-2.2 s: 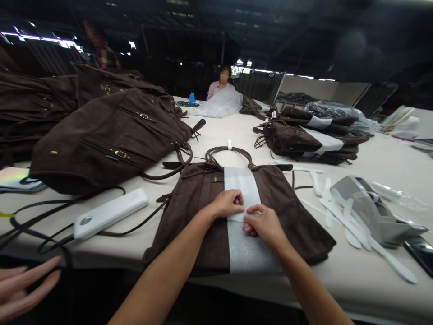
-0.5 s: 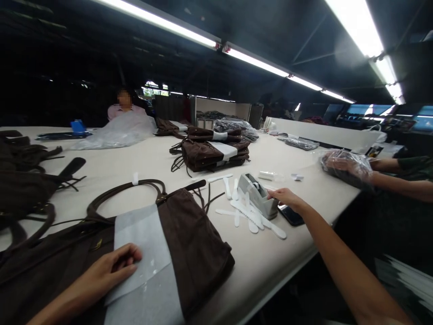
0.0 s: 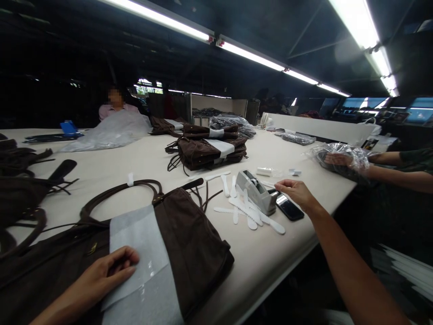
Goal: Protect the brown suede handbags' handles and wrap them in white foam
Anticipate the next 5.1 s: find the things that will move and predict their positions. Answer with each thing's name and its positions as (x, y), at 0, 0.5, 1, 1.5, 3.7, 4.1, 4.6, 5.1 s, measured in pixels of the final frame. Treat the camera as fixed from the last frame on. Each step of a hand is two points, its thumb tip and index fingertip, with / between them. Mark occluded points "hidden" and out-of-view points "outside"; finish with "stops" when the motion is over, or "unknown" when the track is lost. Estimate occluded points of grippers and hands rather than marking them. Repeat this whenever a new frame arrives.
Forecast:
brown suede handbag with white foam band: (115, 262) (117, 269) (130, 289) (129, 293) (133, 287) (133, 291) outside (106, 216)
piece of clear tape: (272, 185) (277, 207) outside outside outside outside outside hidden
left hand: (141, 266)/(137, 267) (138, 266)/(135, 266) (130, 279)/(134, 269) (129, 279)/(135, 268) outside outside unknown
right hand: (273, 186)/(275, 190) (279, 208)/(282, 214) (139, 299)/(152, 286) (121, 293)/(129, 269) (239, 240)/(239, 220) (201, 229)/(198, 230) (173, 287)/(166, 267) outside/(53, 322)

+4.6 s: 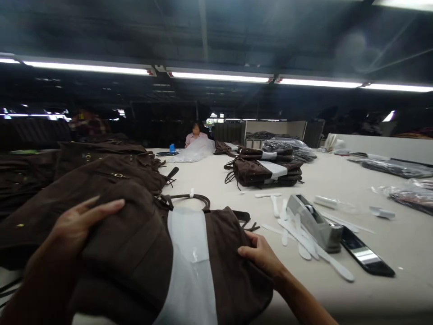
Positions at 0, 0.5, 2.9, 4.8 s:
brown suede handbag with white foam band: (179, 257) (213, 195) (264, 157) hidden
brown suede handbag with gold buckles: (74, 194) (74, 194) (74, 194) (66, 195)
left hand: (120, 202)/(130, 198) (263, 129)/(265, 128) (232, 157)/(226, 156) (192, 228)/(196, 218)
right hand: (236, 253)/(231, 241) (185, 248)/(184, 240) (301, 147)/(301, 144) (73, 185)/(77, 187)

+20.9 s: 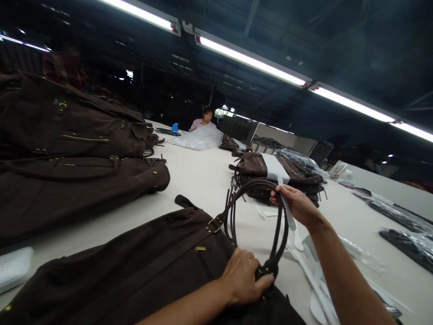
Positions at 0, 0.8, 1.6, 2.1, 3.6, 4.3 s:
brown suede handbag with gold buckles: (159, 275) (140, 292) (141, 291) (140, 293) (149, 290) (150, 290)
white handle wrap strip: (286, 202) (270, 215) (252, 227) (264, 223) (256, 222) (254, 220)
left hand: (273, 280)/(262, 270) (235, 198)/(236, 210) (239, 215)/(249, 229) (252, 218)/(253, 210) (251, 217)/(253, 221) (253, 217)/(254, 219)
right hand: (274, 190)/(273, 194) (265, 204)/(261, 205) (254, 218)/(257, 222) (255, 220)/(261, 220) (253, 222)/(255, 225) (256, 221)/(255, 228)

